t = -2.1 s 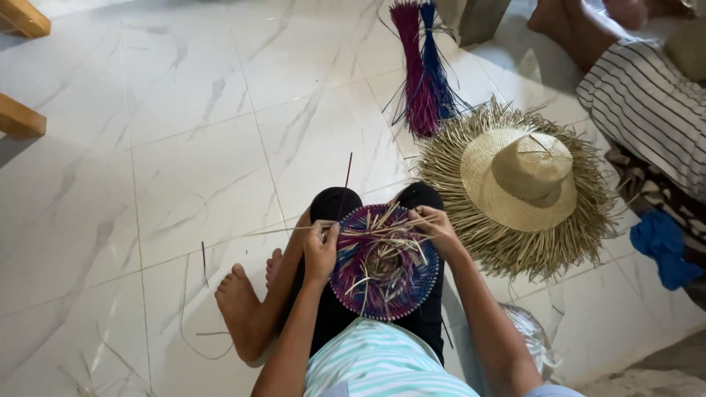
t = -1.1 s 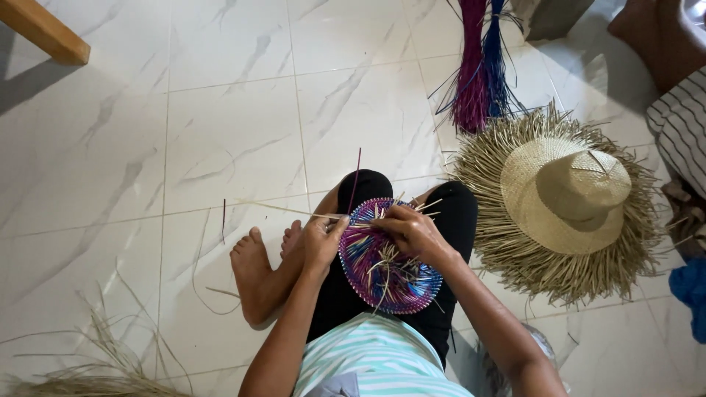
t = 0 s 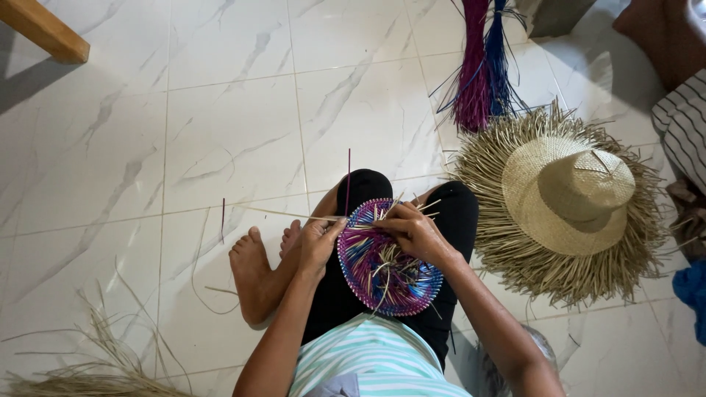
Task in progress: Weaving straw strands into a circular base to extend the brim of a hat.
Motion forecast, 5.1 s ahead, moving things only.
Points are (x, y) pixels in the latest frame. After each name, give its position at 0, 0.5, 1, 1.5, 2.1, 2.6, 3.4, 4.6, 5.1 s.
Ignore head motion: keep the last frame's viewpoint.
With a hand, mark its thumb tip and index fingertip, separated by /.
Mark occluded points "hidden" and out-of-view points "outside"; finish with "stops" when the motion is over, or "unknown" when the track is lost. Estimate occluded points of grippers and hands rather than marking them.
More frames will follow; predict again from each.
left hand: (347, 219)/(348, 224) (347, 219)/(348, 224) (349, 221)/(350, 225) (348, 220)/(346, 225) (349, 224)/(348, 228) (349, 222)/(349, 227) (339, 227)/(338, 233) (340, 233)/(345, 227) (349, 237)/(347, 232)
right hand: (388, 230)/(376, 226) (389, 229)/(372, 225) (388, 228)/(372, 226) (382, 228)/(369, 227) (377, 230)/(364, 227) (372, 230)/(363, 228) (374, 235)/(366, 231) stops

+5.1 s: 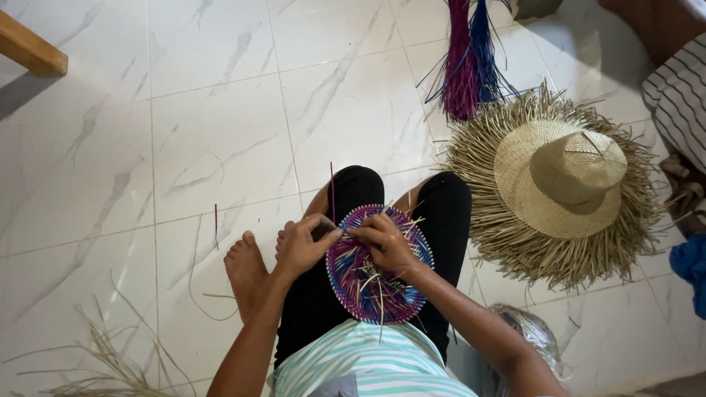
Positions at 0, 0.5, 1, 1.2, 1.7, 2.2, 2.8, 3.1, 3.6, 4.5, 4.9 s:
left hand: (339, 236)/(337, 232) (335, 242)/(331, 266) (341, 239)/(336, 239) (339, 239)/(332, 240) (334, 238)/(327, 238) (340, 241)/(322, 232) (336, 237)/(323, 234) (341, 241)/(326, 236) (349, 242)/(338, 236) (346, 241)/(339, 234) (346, 251)/(335, 237)
right hand: (362, 236)/(352, 233) (363, 236)/(353, 231) (365, 238)/(346, 236) (367, 240)/(345, 237) (406, 245)/(380, 239) (438, 244)/(417, 239) (452, 242)/(439, 235) (417, 211)/(415, 195) (341, 211)/(348, 213) (361, 239)/(368, 234) (364, 244)/(372, 239)

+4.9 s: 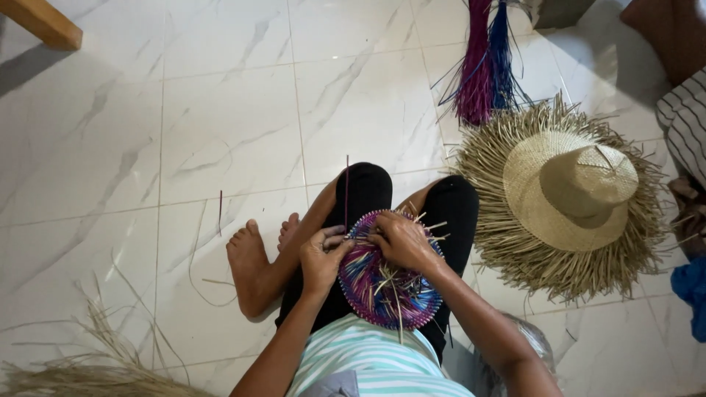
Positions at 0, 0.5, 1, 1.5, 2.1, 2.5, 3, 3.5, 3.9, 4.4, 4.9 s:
left hand: (355, 244)/(344, 229) (356, 244)/(345, 235) (357, 247)/(347, 238) (358, 258)/(349, 242) (349, 245)/(347, 238) (348, 243)/(347, 237) (351, 244)/(349, 237) (349, 244)/(349, 237) (348, 242)/(348, 235) (352, 243)/(348, 236) (348, 225)/(353, 224)
right hand: (371, 237)/(379, 233) (372, 243)/(378, 238) (374, 247)/(384, 242) (373, 247)/(381, 243) (379, 244)/(373, 236) (391, 249)/(372, 242) (396, 247)/(376, 241) (394, 246)/(375, 242) (386, 244)/(367, 241) (382, 244)/(366, 241) (379, 244)/(370, 239)

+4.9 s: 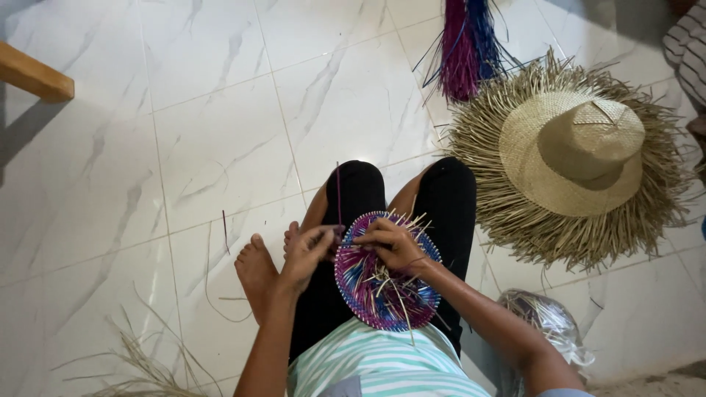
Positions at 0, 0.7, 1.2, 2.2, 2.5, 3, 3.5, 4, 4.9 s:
left hand: (332, 231)/(338, 229) (335, 212)/(338, 209) (340, 254)/(339, 249) (334, 248)/(338, 239) (345, 245)/(339, 243) (336, 240)/(308, 223) (348, 246)/(338, 245) stops

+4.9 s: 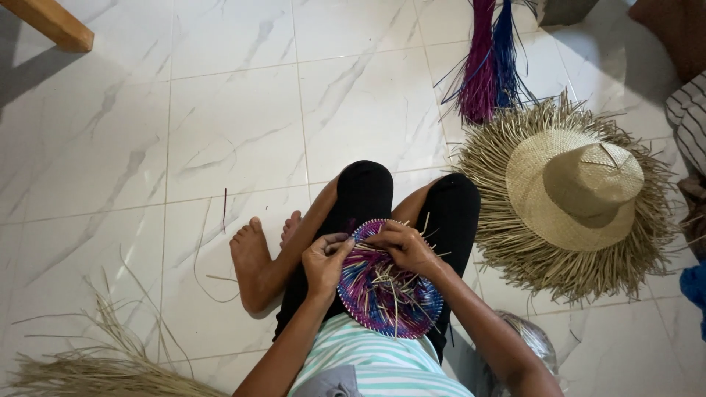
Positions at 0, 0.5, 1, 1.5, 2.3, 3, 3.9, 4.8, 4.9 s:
purple and blue woven circular hat base: (389, 278) (388, 279) (389, 278) (390, 278) (403, 237) (399, 247) stops
left hand: (355, 243)/(346, 238) (355, 244)/(346, 238) (357, 243)/(347, 237) (354, 241)/(348, 237) (368, 220)/(360, 197) (392, 203)/(392, 194) (394, 209)/(393, 198) stops
right hand: (381, 242)/(368, 242) (409, 248)/(395, 246) (437, 253)/(430, 252) (441, 255)/(432, 252) (453, 216)/(452, 198) (452, 211)/(429, 201) (446, 207)/(429, 203) (438, 210)/(422, 203) (434, 209)/(420, 205)

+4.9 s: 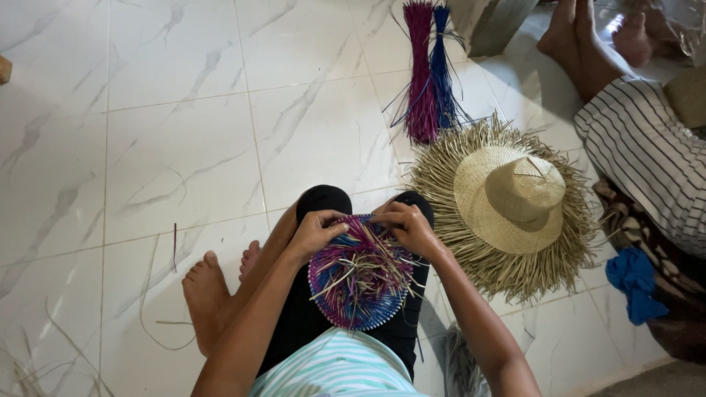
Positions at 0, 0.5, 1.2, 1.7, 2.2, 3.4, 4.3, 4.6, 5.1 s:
left hand: (348, 231)/(350, 221) (349, 235)/(352, 219) (348, 237)/(351, 219) (362, 240)/(356, 219) (365, 231)/(358, 224) (318, 226)/(319, 237) (321, 227)/(320, 238) (322, 228)/(320, 235) (316, 227)/(315, 236)
right hand: (387, 229)/(374, 225) (388, 230)/(371, 225) (390, 237)/(374, 234) (378, 211)/(368, 209) (400, 202)/(392, 194) (360, 245)/(345, 236) (359, 244)/(342, 234) (356, 245)/(341, 233) (343, 239)/(334, 231)

